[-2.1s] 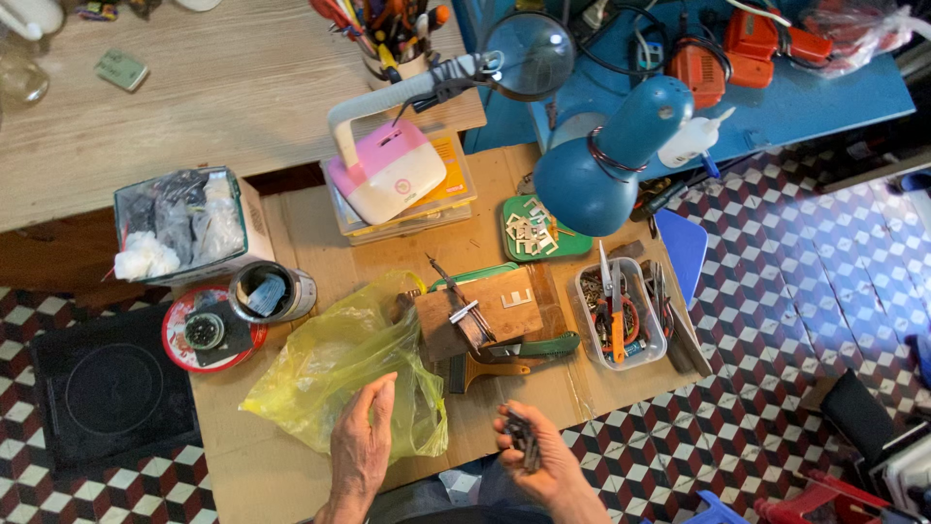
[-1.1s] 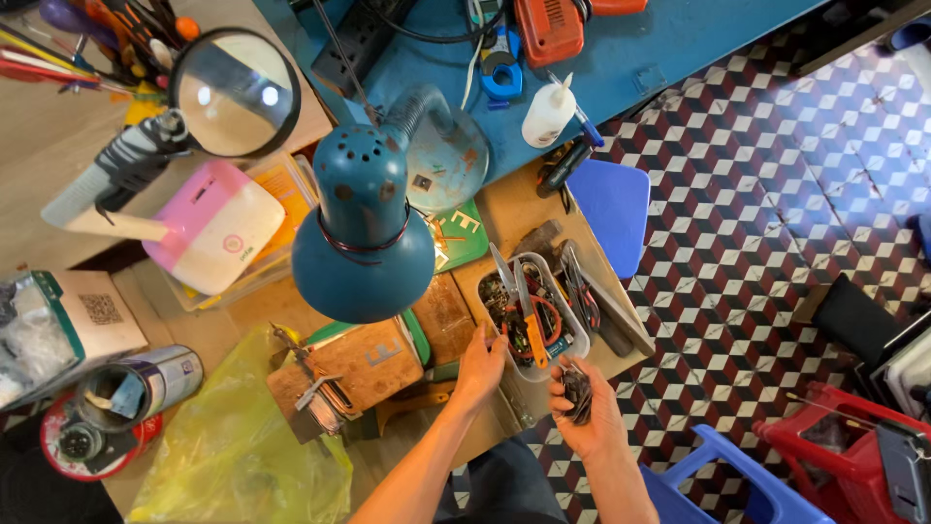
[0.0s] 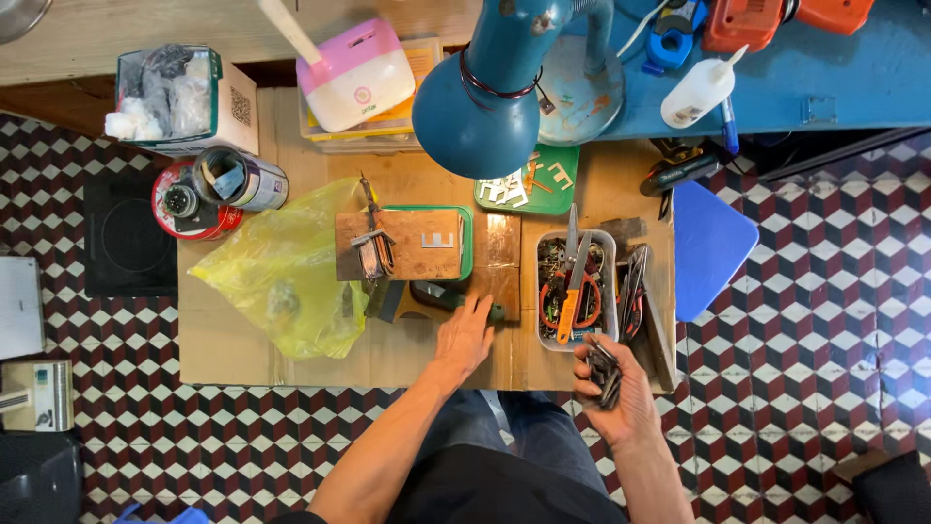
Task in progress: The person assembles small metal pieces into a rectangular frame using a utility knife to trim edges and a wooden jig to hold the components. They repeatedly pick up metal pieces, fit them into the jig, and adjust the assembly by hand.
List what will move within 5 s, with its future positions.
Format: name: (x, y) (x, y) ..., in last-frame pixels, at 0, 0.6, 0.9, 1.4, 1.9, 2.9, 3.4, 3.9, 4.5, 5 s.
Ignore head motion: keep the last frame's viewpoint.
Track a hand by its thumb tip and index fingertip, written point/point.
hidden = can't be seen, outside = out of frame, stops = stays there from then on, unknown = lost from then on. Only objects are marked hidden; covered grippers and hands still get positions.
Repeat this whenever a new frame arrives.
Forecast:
bunch of dark metal E-shaped plates: (604, 373) (586, 203) (604, 191) (604, 190) (623, 177) (677, 322) (613, 293) (592, 276) hidden hidden
green plastic tray of metal plates: (529, 180) (546, 189) (551, 188) (549, 185) (553, 168) (589, 295) (578, 284) stops
blue gooseneck desk lamp: (495, 84) (495, 84) (495, 84) (495, 84) (495, 84) (495, 84) (495, 84) (495, 84) (495, 84) (524, 77)
left hand: (489, 330)/(486, 296) (520, 216)/(504, 211) (492, 199)/(502, 205) (493, 203)/(507, 209) (498, 182)/(496, 183) (551, 333)/(536, 319) (515, 324)/(494, 303) (516, 317)/(507, 303) (507, 270)/(483, 236) (570, 92)/outside
right hand: (607, 339)/(591, 337) (585, 170)/(577, 177) (604, 160)/(594, 167) (596, 159)/(588, 167) (620, 143)/(608, 151) (672, 288)/(656, 289) (612, 267)/(602, 267) (581, 268)/(586, 258) (583, 281)/(594, 249) (588, 302)/(609, 251)

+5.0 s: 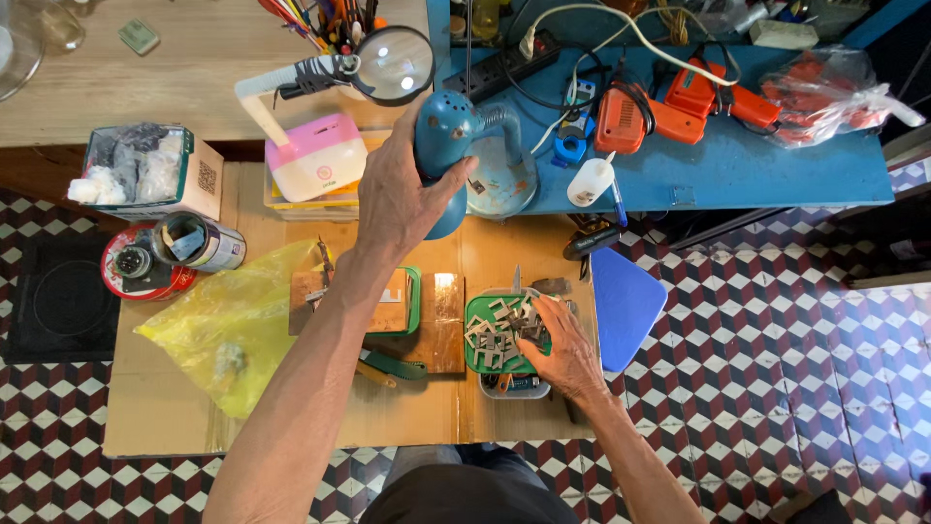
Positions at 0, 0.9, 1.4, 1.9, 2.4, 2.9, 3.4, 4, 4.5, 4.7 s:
blue gooseneck desk lamp: (445, 157) (467, 135) (495, 110) (468, 135) (433, 118) stops
green and black utility knife: (391, 365) (391, 365) (391, 365) (391, 365) (373, 360) (520, 460) (522, 443) (488, 366) (453, 295) (464, 277)
small thin metal E-shaped plate: hidden hidden hidden hidden hidden hidden (476, 335) (442, 312) (429, 267) (442, 256)
left hand: (475, 166)/(434, 96) (482, 115)/(440, 30) (498, 82)/(456, 24) (462, 95)/(433, 56) (409, 384)/(404, 354) (469, 349)/(468, 324) (479, 343)/(477, 325) (432, 323)/(429, 313) (417, 285)/(426, 265) (429, 273)/(440, 257)
right hand: (523, 347)/(538, 301) (482, 219)/(481, 185) (478, 223)/(473, 181) (402, 380)/(402, 362) (388, 390)/(384, 370) (517, 476)/(512, 453) (508, 439)/(512, 429) (475, 355)/(477, 344) (438, 285)/(436, 284) (445, 268)/(447, 267)

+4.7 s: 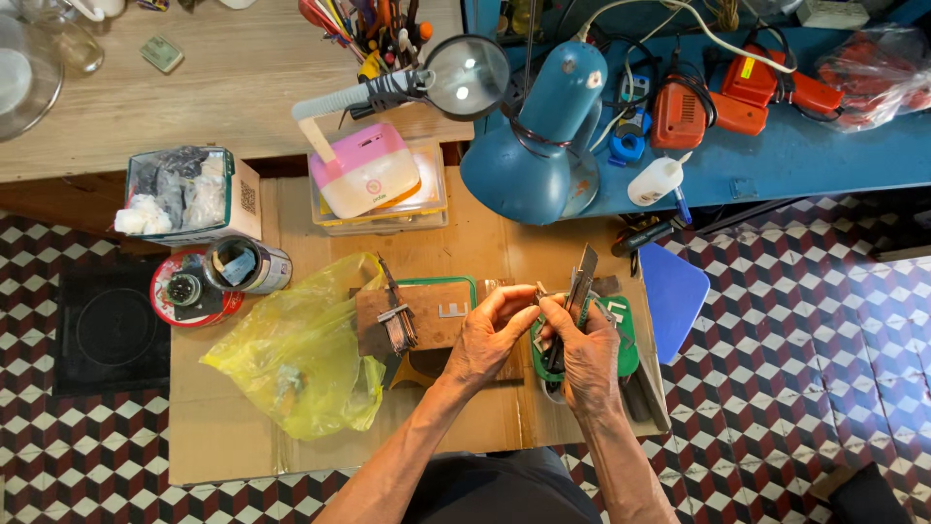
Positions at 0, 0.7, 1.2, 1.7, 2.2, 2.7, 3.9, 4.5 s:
green and black utility knife: (569, 311) (564, 327) (555, 336) (552, 336) stops
small thin metal E-shaped plate: (541, 291) (519, 261) (518, 259) (522, 252) (521, 254) (521, 254) (511, 254) (512, 253)
left hand: (532, 310)/(535, 290) (519, 284)/(517, 255) (519, 278)/(516, 251) (518, 274)/(515, 250) (517, 273)/(514, 251) (516, 273)/(515, 251) (506, 274)/(506, 249) (508, 273)/(505, 248)
right hand: (549, 305)/(548, 302) (577, 291)/(551, 279) (554, 288)/(544, 262) (547, 287)/(529, 262) (546, 287)/(530, 262) (547, 288)/(531, 263) (538, 288)/(522, 263) (537, 292)/(522, 263)

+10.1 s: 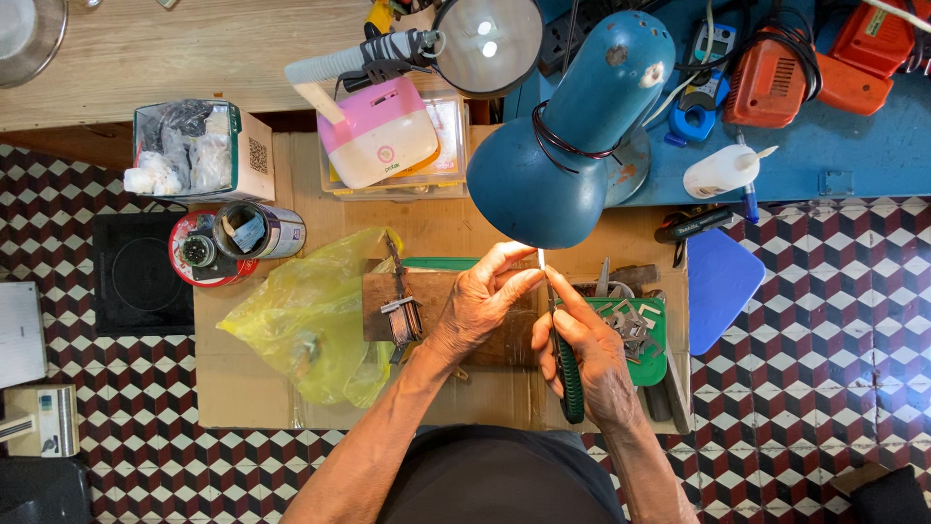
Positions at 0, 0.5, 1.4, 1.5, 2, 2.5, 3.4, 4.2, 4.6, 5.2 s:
green and black utility knife: (566, 360) (565, 360) (566, 360) (566, 359) (563, 361) (563, 364) (559, 361) (570, 364) (579, 368) (573, 377)
small thin metal E-shaped plate: (541, 259) (540, 259) (540, 258) (540, 258) (542, 261) (536, 272) (545, 269) (553, 278) (562, 270) (551, 273)
left hand: (533, 276)/(536, 248) (534, 276)/(536, 248) (533, 277)/(536, 249) (532, 279)/(534, 251) (526, 261)/(537, 253) (529, 261)/(535, 262) (535, 264)/(538, 266) (545, 269)/(551, 271) (556, 278)/(562, 260) (547, 287)/(548, 263)
right hand: (565, 312)/(550, 270) (564, 313)/(550, 271) (563, 312)/(552, 270) (563, 312)/(550, 270) (557, 313)/(544, 271) (555, 312)/(543, 275) (549, 312)/(548, 275) (567, 315)/(556, 280) (577, 313)/(568, 277) (573, 314)/(560, 281)

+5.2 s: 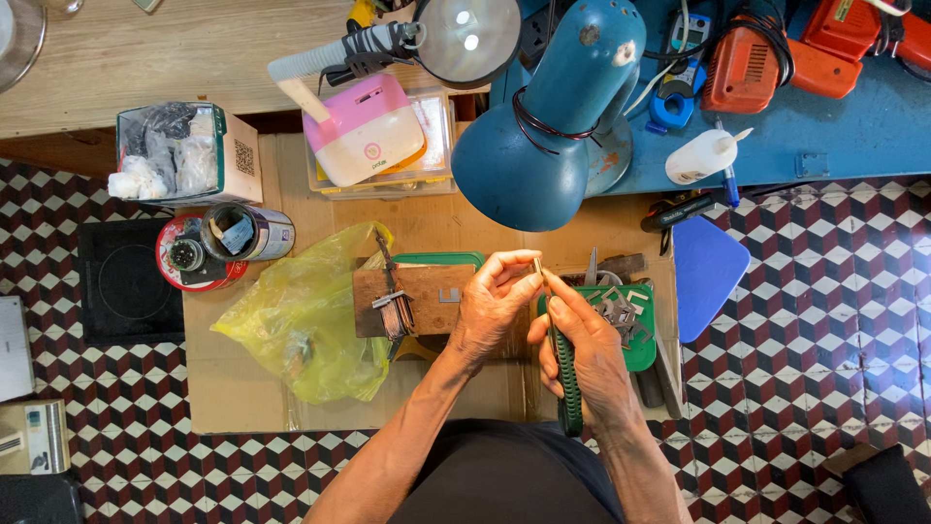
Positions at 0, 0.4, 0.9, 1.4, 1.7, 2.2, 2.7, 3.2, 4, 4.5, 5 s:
green and black utility knife: (563, 367) (562, 369) (565, 377) (565, 387) (556, 367) (560, 393) (614, 399) (613, 420) (530, 294) (532, 279) (529, 283)
small thin metal E-shaped plate: (537, 266) (541, 274) (547, 281) (526, 284) (529, 285) (529, 288) (519, 313) (509, 308) hidden hidden hidden
small thin metal E-shaped plate: hidden hidden hidden hidden hidden hidden hidden (603, 340) (502, 235) stops
left hand: (534, 281)/(534, 258) (541, 290)/(541, 266) (544, 297)/(544, 269) (514, 286)/(507, 242) (525, 279)/(536, 262) (525, 282)/(537, 261) (513, 295)/(530, 277) (499, 289)/(518, 275) (488, 237)/(501, 226) stops
right hand: (560, 305)/(546, 274) (559, 305)/(546, 276) (559, 317)/(555, 282) (551, 334)/(538, 296) (536, 343)/(541, 291) (547, 337)/(541, 296) (621, 349)/(605, 316) (607, 368)/(599, 351) (497, 255)/(499, 249) (499, 245)/(497, 238) (496, 254)/(497, 245)

